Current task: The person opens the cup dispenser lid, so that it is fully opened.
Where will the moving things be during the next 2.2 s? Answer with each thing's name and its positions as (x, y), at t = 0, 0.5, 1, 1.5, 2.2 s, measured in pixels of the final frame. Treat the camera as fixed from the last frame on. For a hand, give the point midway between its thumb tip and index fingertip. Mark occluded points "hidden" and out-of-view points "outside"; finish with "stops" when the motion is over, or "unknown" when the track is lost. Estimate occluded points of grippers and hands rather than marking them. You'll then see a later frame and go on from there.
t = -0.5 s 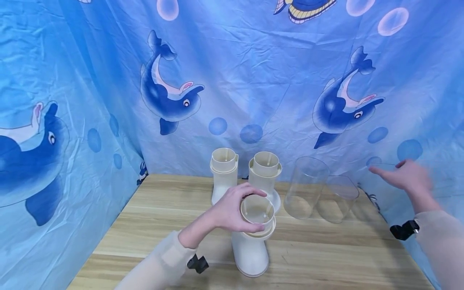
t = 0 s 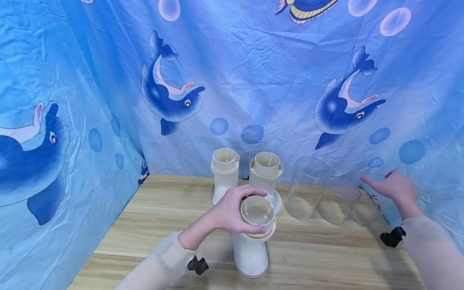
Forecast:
white cup dispenser body: (253, 238) (252, 239) (252, 239) (249, 232) (209, 209)
left hand: (262, 214) (261, 214) (258, 215) (254, 209) (208, 182)

